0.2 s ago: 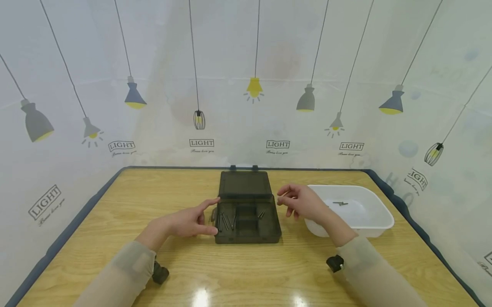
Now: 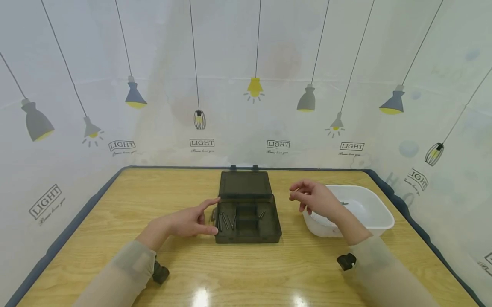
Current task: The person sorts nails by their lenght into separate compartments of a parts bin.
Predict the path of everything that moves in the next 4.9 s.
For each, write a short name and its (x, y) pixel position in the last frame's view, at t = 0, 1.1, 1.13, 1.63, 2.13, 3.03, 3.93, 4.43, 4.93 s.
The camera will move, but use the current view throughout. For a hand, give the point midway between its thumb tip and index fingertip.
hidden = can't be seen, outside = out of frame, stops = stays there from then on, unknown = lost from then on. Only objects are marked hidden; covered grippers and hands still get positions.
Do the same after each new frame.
short metal nail: (338, 203) (338, 203) (338, 203) (334, 204) (334, 209) (324, 198) (293, 196) (285, 200) (273, 210)
right hand: (289, 191) (340, 201) (340, 201) (335, 205) (334, 208) (319, 196) (289, 195) (280, 199) (274, 203)

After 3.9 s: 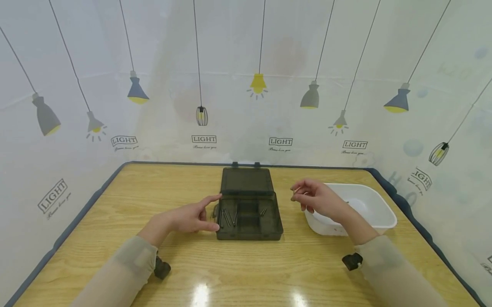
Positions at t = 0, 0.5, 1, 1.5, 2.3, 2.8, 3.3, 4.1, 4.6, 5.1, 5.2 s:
short metal nail: (294, 194) (287, 198) (274, 207) hidden hidden hidden hidden hidden hidden hidden hidden
short metal nail: (325, 203) (325, 203) (325, 203) (325, 203) (325, 203) (325, 203) (324, 208) (325, 197) (313, 191) (296, 192) (293, 192)
right hand: (290, 192) (282, 196) (275, 200) (284, 193) (326, 194) (322, 203) (322, 207) (320, 196) (309, 190) (293, 189) (290, 190)

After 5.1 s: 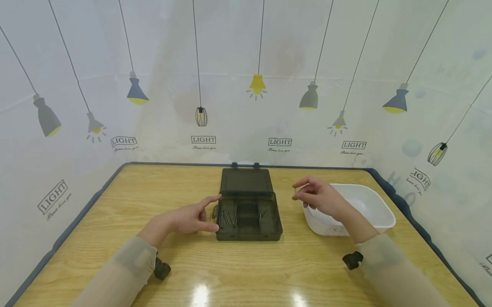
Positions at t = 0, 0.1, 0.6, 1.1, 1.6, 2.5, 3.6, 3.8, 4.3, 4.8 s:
short metal nail: (295, 192) (293, 193) (285, 193) (273, 200) (266, 208) (272, 212) stops
right hand: (292, 190) (289, 190) (278, 195) (271, 198) (265, 204) (307, 190) (338, 202) (338, 204) (338, 205) (334, 197)

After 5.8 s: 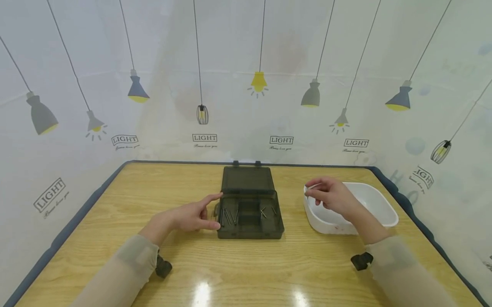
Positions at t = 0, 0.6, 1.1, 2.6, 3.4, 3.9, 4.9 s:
short metal nail: (312, 188) (287, 196) (275, 201) hidden hidden hidden hidden
left hand: (224, 206) (224, 206) (223, 207) (226, 173) (226, 182) (225, 182) (223, 174)
right hand: (304, 187) (286, 189) (276, 193) (273, 174) (272, 184) (273, 183) (272, 175)

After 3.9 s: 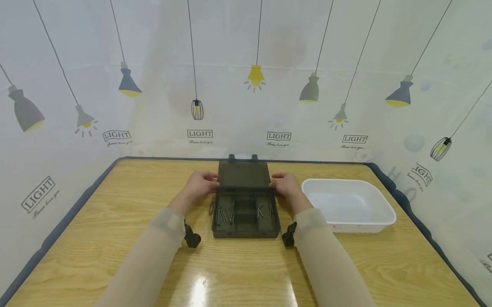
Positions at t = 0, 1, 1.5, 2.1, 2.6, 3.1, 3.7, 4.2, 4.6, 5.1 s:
dark plastic parts bin with hinged lid: (245, 200) (244, 192) (245, 194) (245, 208) (245, 211) stops
left hand: (221, 179) (219, 171) (217, 164) (218, 182) (218, 207) (219, 217) (219, 219) (230, 212) (238, 223) (238, 224)
right hand: (270, 180) (269, 172) (271, 166) (275, 184) (277, 206) (274, 217) (274, 219) (262, 215) (254, 224) (253, 224)

